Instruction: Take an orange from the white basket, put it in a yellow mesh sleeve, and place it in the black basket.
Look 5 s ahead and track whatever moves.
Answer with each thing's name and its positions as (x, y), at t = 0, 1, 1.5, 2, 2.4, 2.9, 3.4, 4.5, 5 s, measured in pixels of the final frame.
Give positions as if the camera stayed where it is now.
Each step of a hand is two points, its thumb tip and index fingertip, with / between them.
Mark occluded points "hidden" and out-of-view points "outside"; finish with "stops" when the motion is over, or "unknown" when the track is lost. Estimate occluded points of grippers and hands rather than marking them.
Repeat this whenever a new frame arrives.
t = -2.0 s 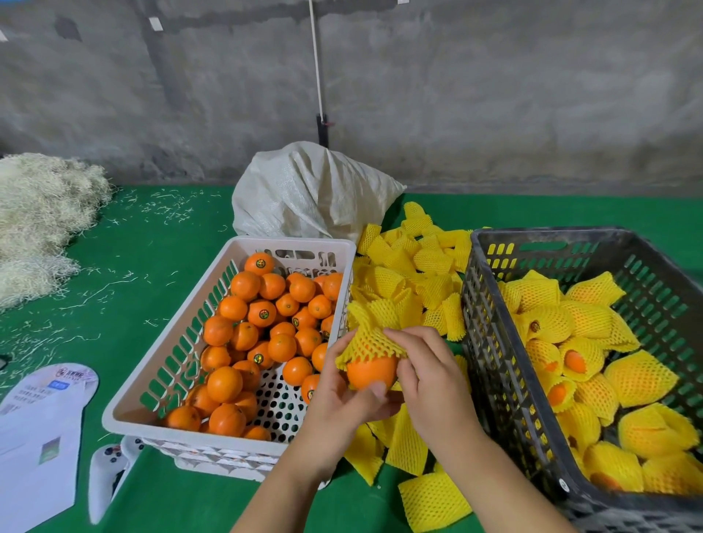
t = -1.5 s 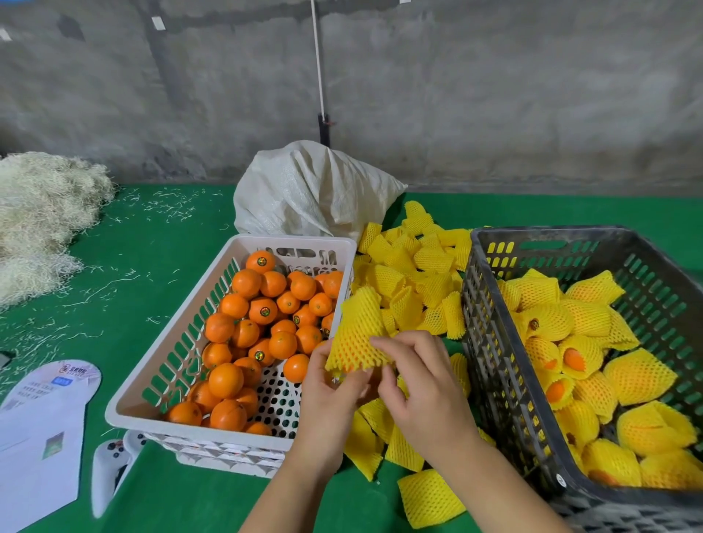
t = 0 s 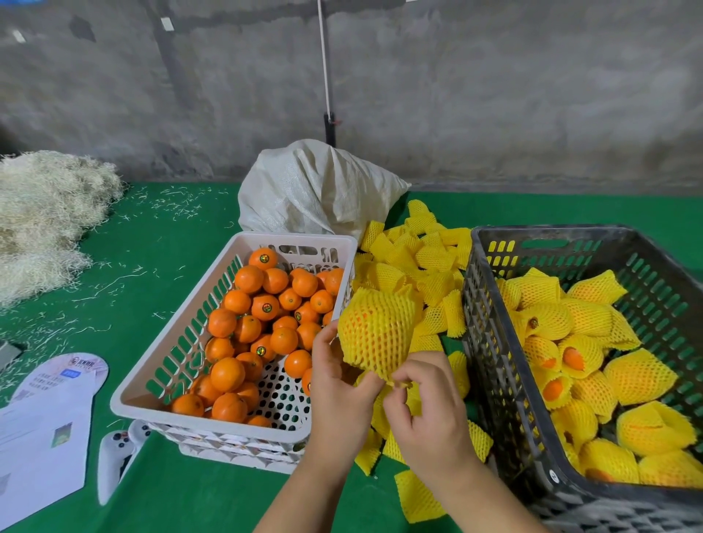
orange: (373, 333) (549, 285) (573, 281) stops
yellow mesh sleeve: (376, 330) (548, 282) (572, 277) stops
orange: (309, 381) hidden hidden hidden hidden (304, 332) (358, 405) (348, 381) (329, 374)
yellow mesh sleeve: (395, 445) (395, 445) (395, 445) (395, 445) (409, 434) (383, 365) (373, 361) (380, 352) (346, 355)
left hand: (381, 366)/(349, 320) (345, 359)/(325, 333) (338, 347)/(330, 339) (320, 368)/(317, 353) (313, 375)/(311, 358) (316, 321)/(300, 316) (362, 389)/(370, 388) (370, 391)/(359, 353) (355, 382)/(340, 352)
right hand: (395, 379)/(394, 368) (513, 289)/(570, 290) (504, 295)/(516, 278) (405, 432)/(390, 390) (409, 414)/(400, 409) (405, 350)/(405, 354) (373, 385)/(374, 371) (375, 388)/(370, 366) (365, 394)/(358, 380)

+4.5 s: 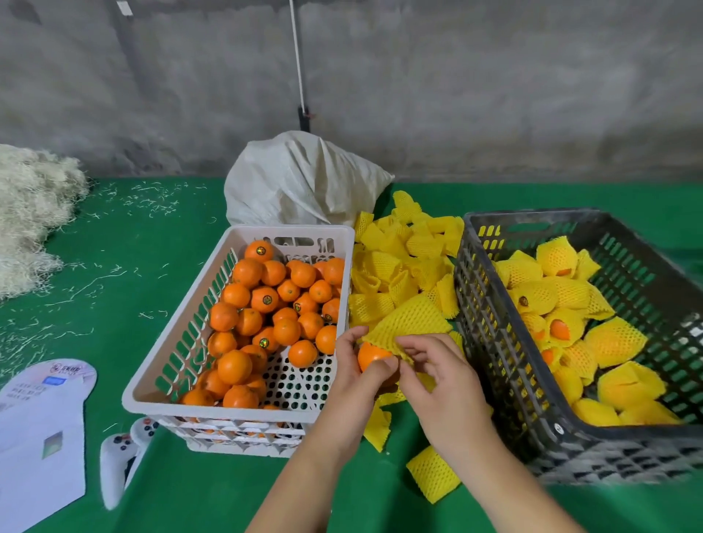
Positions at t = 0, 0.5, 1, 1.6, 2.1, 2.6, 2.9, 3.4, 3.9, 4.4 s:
orange: (376, 357) (358, 352) (414, 344) (364, 336) (365, 320) (364, 328) (425, 300) hidden hidden hidden
yellow mesh sleeve: (408, 326) (370, 332) (415, 312) (359, 319) (361, 316) (361, 327) (425, 301) hidden hidden hidden
left hand: (397, 365)/(380, 331) (381, 357)/(361, 332) (426, 359)/(399, 315) (376, 347)/(343, 309) (377, 342)/(353, 306) (373, 344)/(355, 310) (394, 358)/(371, 305) (368, 334)/(370, 316) (367, 330)/(370, 319) (423, 479)/(405, 417)
right hand: (400, 362)/(395, 341) (393, 368)/(386, 355) (440, 331)/(425, 316) (377, 357)/(383, 309) (403, 342)/(391, 306) (340, 346)/(383, 298) (404, 295)/(442, 271) (511, 342)/(519, 305) (466, 310)/(467, 284) (435, 481)/(443, 426)

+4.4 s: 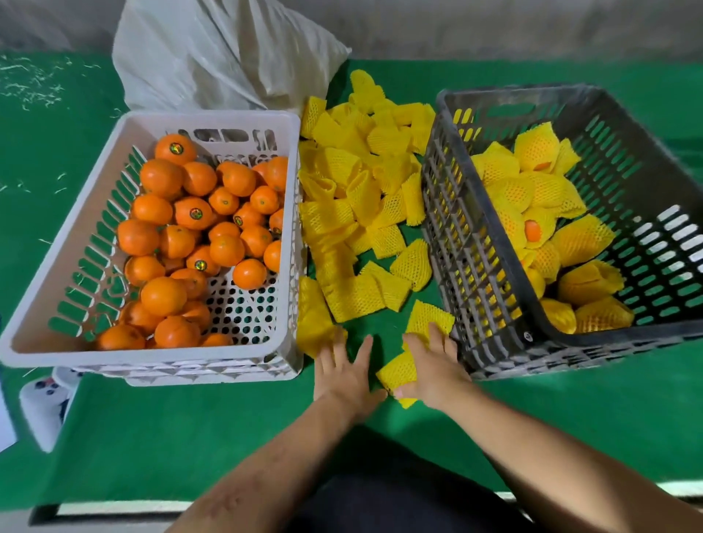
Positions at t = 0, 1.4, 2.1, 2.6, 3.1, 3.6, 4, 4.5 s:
yellow mesh sleeve: hidden hidden hidden hidden hidden hidden (387, 371) (415, 278)
pile of yellow mesh sleeves: (357, 214) (357, 204) (367, 203) (371, 242) (379, 286) (372, 271) (363, 276) (363, 271)
left hand: (386, 387)/(367, 331) (384, 232)/(375, 205) (368, 215)/(356, 176) (362, 228)/(349, 219) (372, 283)/(358, 267) (403, 324)/(385, 266) (360, 403)/(374, 374) (388, 283)/(364, 254)
right hand: (397, 388)/(406, 336) (399, 230)/(401, 211) (385, 216)/(380, 165) (393, 217)/(381, 209) (407, 289)/(398, 260) (388, 380)/(413, 295) (396, 393)/(393, 343) (422, 287)/(437, 273)

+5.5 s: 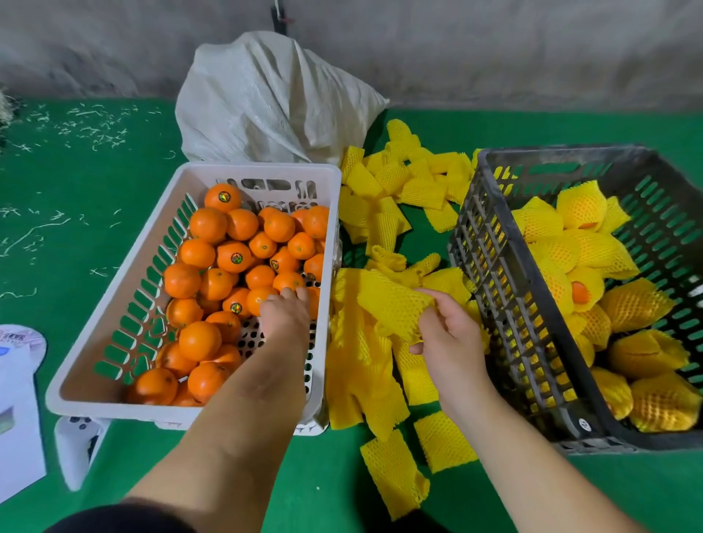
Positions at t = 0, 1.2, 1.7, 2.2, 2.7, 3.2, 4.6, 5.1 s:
orange: (261, 301) (384, 312) (385, 318) (364, 293) (377, 281) (388, 296) (637, 275) (637, 275)
yellow mesh sleeve: (393, 304) (417, 294) (393, 279) (368, 282) (378, 273) (388, 289) (637, 273) (637, 273)
yellow mesh sleeve: hidden hidden hidden hidden hidden hidden (397, 325) (354, 341)
left hand: (292, 334)/(294, 284) (379, 310)/(378, 290) (401, 329)/(380, 280) (357, 314)/(358, 287) (382, 316)/(364, 277) (388, 325)/(362, 269) (306, 261)/(287, 238) unknown
right hand: (423, 312)/(408, 292) (417, 298)/(410, 287) (421, 302)/(414, 290) (375, 336)/(372, 298) (389, 317)/(373, 304) (357, 321)/(411, 274) (390, 335)/(395, 310) (372, 340)/(386, 333)

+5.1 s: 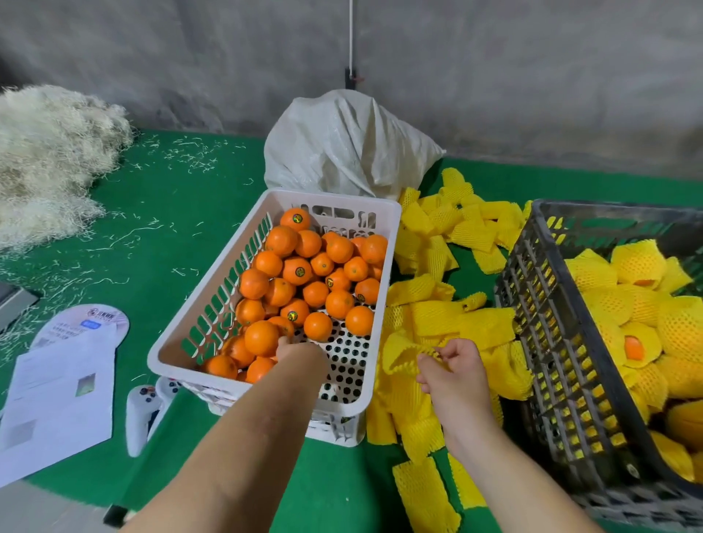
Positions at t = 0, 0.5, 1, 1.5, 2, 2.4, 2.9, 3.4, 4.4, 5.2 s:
orange: hidden (332, 348) (418, 342) (432, 359) (414, 336) (401, 325) (419, 331) (419, 324) (418, 322) (409, 324)
yellow mesh sleeve: (404, 354) (413, 346) (447, 330) (445, 322) (431, 301) (417, 308) (429, 293) (424, 301) (419, 312) (409, 318)
right hand: (420, 355)/(435, 350) (436, 352)/(440, 345) (469, 349)/(486, 325) (462, 342)/(458, 317) (451, 341)/(445, 309) (415, 358)/(408, 338) (449, 337)/(437, 322) (432, 350)/(436, 336) (436, 354)/(438, 318) (442, 348)/(443, 310)

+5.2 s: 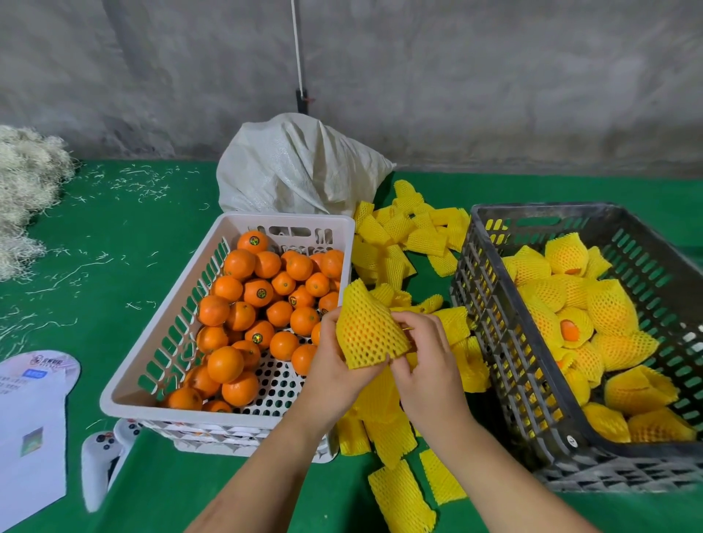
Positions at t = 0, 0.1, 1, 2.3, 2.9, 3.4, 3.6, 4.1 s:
orange: (368, 332) (370, 332) (492, 282) (618, 392) stops
yellow mesh sleeve: (369, 326) (373, 326) (494, 279) (618, 390) stops
orange: (283, 345) (283, 345) (283, 345) hidden (306, 315) (387, 375) (386, 369) (389, 363)
yellow mesh sleeve: hidden hidden (435, 332) (435, 332) (404, 345) (395, 332) (403, 330) (417, 335)
left hand: (389, 352)/(356, 308) (393, 352)/(357, 307) (379, 346)/(358, 302) (323, 337)/(322, 306) (315, 321)/(308, 285) (400, 351)/(392, 310) (395, 339)/(379, 309) (408, 386)/(394, 331)
right hand: (397, 351)/(393, 315) (407, 355)/(401, 327) (468, 293)/(529, 264) (429, 333)/(418, 319) (412, 355)/(427, 334) (396, 336)/(396, 326) (410, 338)/(411, 327) (422, 330)/(431, 334)

